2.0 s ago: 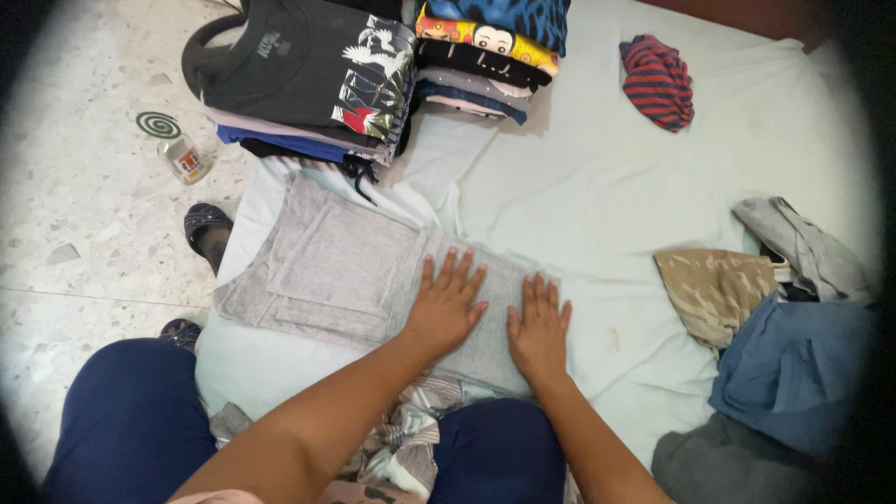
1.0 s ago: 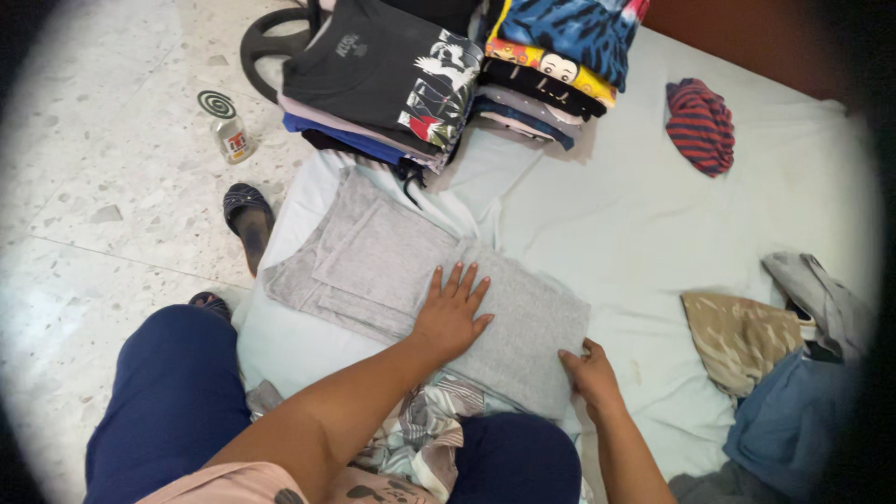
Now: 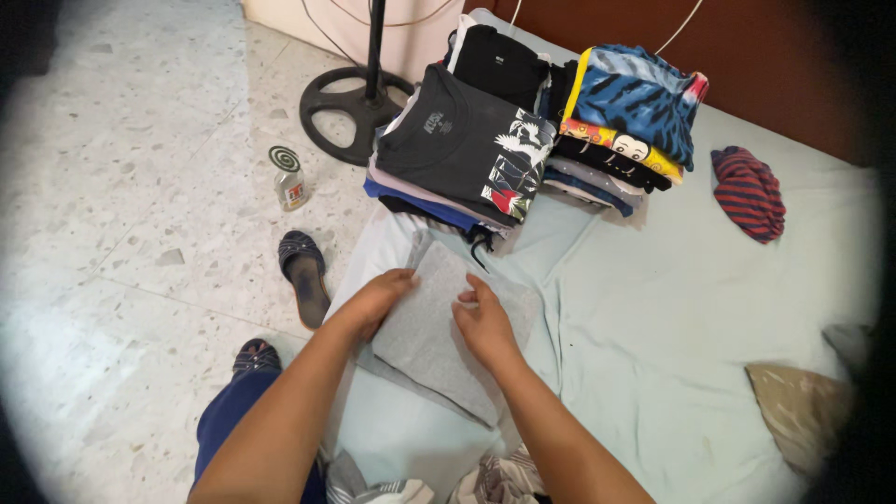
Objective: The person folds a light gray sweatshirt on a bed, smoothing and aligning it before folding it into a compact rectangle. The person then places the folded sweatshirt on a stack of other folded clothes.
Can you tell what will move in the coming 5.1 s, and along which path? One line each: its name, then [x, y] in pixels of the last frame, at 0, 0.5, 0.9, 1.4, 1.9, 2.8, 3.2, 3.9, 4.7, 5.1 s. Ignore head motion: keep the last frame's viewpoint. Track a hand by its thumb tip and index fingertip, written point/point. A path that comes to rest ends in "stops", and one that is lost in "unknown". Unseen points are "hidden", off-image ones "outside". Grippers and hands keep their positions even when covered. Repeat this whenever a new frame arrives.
light gray sweatshirt: [448, 336] [439, 302] [439, 302] [439, 302] [439, 302] [439, 302] [439, 302] [443, 319] [464, 325] [462, 336]
left hand: [413, 280]/[423, 280] [405, 297]/[404, 260] [467, 330]/[465, 295] [458, 321]/[446, 275] [484, 324]/[489, 295] [449, 337]/[451, 300] [397, 302]/[402, 278] [368, 345]/[392, 304] [366, 339]/[371, 318] [414, 349]/[412, 304]
right hand: [456, 307]/[470, 276] [474, 327]/[490, 297] [471, 328]/[481, 293] [473, 332]/[494, 299] [480, 326]/[493, 299] [478, 327]/[496, 296] [471, 326]/[485, 296] [402, 310]/[396, 281] [400, 308]/[395, 279] [420, 299]/[419, 270]

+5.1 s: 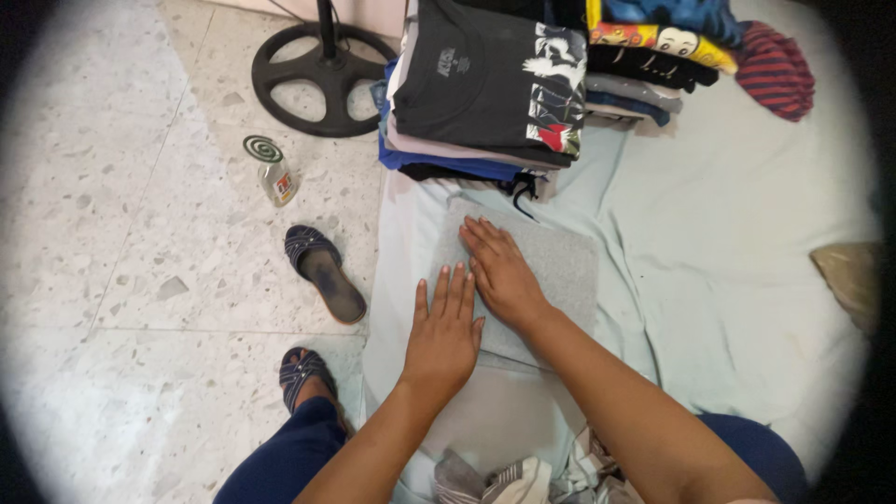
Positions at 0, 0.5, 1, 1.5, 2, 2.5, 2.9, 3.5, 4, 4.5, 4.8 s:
light gray sweatshirt: [515, 287] [515, 287] [515, 287] [515, 287] [515, 287] [515, 287] [515, 298] [528, 254] [522, 299] [509, 295] [509, 295]
left hand: [481, 318]/[468, 271] [493, 315]/[461, 276] [530, 250]/[518, 218] [517, 258]/[506, 223] [520, 286]/[505, 243] [503, 292]/[485, 246] [495, 298]/[481, 266] [450, 248]/[454, 236] [461, 242]/[435, 230] [535, 279]/[533, 244] [530, 270]/[525, 237]
right hand: [470, 263]/[460, 231] [459, 243]/[455, 211] [539, 258]/[546, 228] [557, 268]/[577, 240] [541, 295]/[551, 259] [550, 307]/[558, 272] [586, 304]/[609, 287] [604, 274]/[600, 232] [633, 342]/[594, 328] [539, 282]/[546, 247] [536, 272]/[547, 238]

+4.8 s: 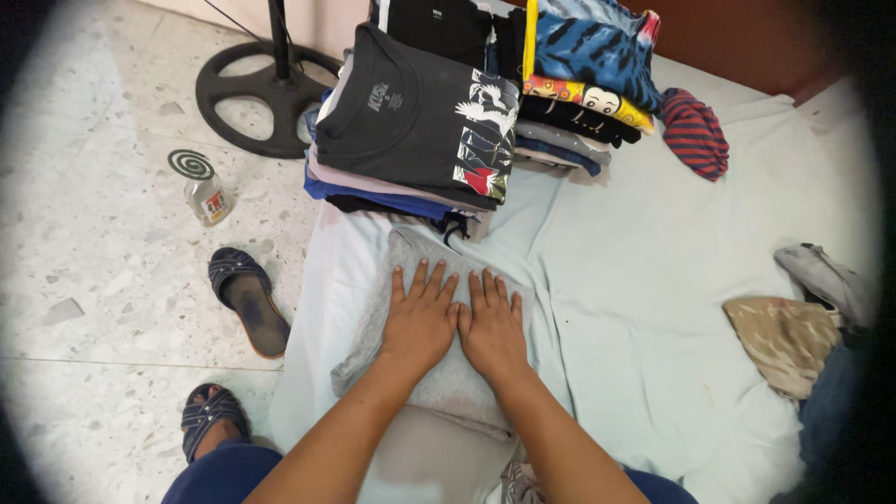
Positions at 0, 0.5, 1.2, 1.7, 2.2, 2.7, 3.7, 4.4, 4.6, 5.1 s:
left hand: [455, 307]/[453, 273] [463, 291]/[457, 260] [422, 335]/[409, 294] [441, 338]/[431, 299] [476, 318]/[467, 282] [451, 266]/[423, 235] [442, 349]/[441, 306] [467, 346]/[466, 309] [479, 341]/[473, 309] [450, 317]/[444, 281]
right hand: [463, 307]/[476, 274] [467, 312]/[482, 281] [476, 354]/[494, 320] [484, 358]/[494, 322] [485, 330]/[497, 298] [492, 333]/[512, 298] [490, 332]/[512, 299] [484, 345]/[497, 310] [491, 335]/[496, 305] [491, 337]/[511, 308]

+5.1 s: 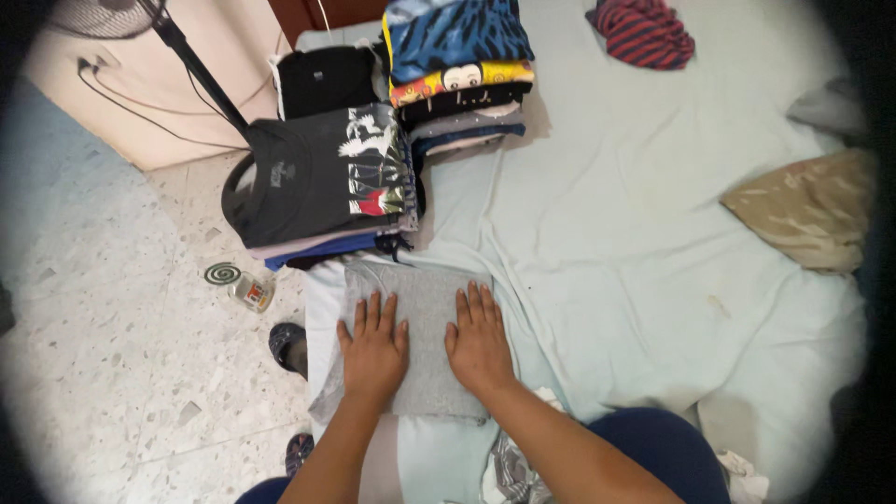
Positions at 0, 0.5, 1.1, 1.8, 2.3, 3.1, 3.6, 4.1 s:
light gray sweatshirt: [416, 343] [416, 343] [409, 343] [321, 179] stops
left hand: [404, 325]/[391, 295] [381, 321]/[372, 296] [351, 340]/[356, 305] [325, 140]/[320, 116] [324, 132]/[310, 122] [300, 137]/[284, 127] [301, 139]/[287, 127] [340, 156]/[327, 137]
right hand: [450, 328]/[462, 293] [456, 359]/[462, 321] [454, 352]/[451, 308] [342, 139]/[344, 106] [341, 142]/[349, 116] [344, 138]/[347, 123] stops

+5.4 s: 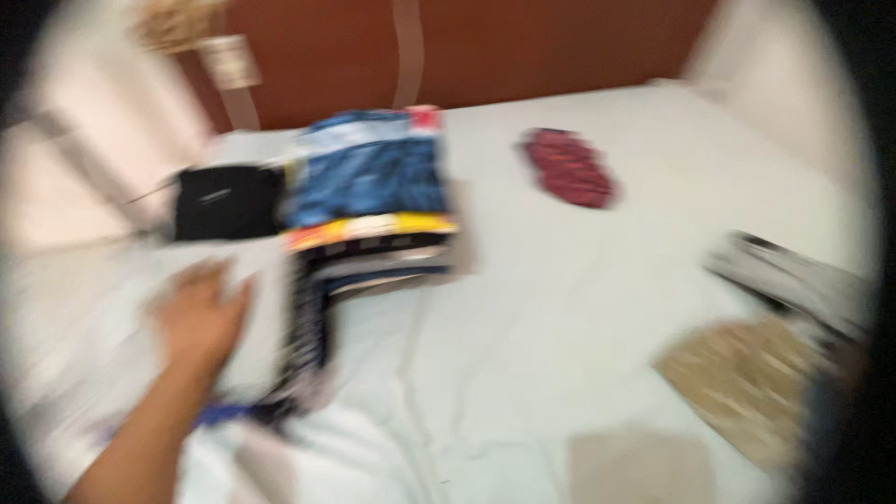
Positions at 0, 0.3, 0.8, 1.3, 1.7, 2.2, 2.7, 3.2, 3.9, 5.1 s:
gray T-shirt: [798, 280] [728, 309] [535, 388] outside outside outside outside outside [425, 448] [471, 503]
left hand: [249, 286]/[223, 263] [239, 287]/[210, 263] [245, 313]/[225, 282] outside outside [341, 489]/[353, 452] [265, 355]/[281, 331] [209, 416]/[238, 365] [346, 368]/[333, 350] outside
right hand: [673, 316]/[671, 310] [573, 282]/[574, 276] [523, 503]/[514, 489] outside outside [397, 473]/[387, 446] [383, 441]/[378, 420] outside/[437, 499] [595, 386]/[585, 352] outside

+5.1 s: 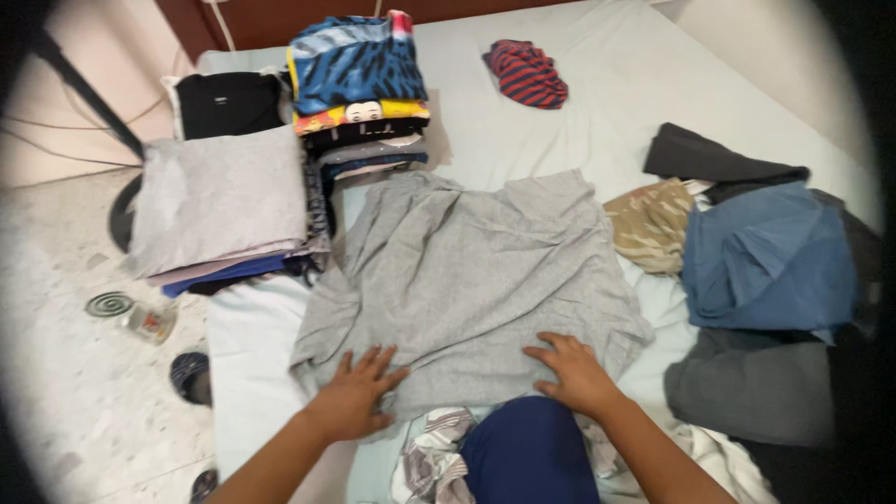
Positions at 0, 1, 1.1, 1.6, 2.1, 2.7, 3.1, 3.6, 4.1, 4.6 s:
gray T-shirt: [473, 294] [475, 309] [476, 306] [465, 310] [483, 304] [480, 286] [486, 285] [486, 339] [474, 342] [488, 346]
left hand: [385, 416]/[403, 367] [355, 310]/[341, 288] [330, 330]/[332, 304] [328, 326]/[318, 295] [423, 220]/[435, 201] [360, 161]/[342, 163] [333, 196]/[334, 199] [463, 313]/[465, 286] [322, 311]/[299, 299] [316, 292]/[299, 302]
right hand: [542, 389]/[527, 351] [586, 287]/[590, 266] [597, 297]/[599, 275] [609, 257]/[610, 242] [568, 204]/[558, 194] [614, 170]/[620, 166] [674, 220]/[673, 211] [581, 266]/[575, 250] [582, 255]/[584, 246] [618, 244]/[626, 254]

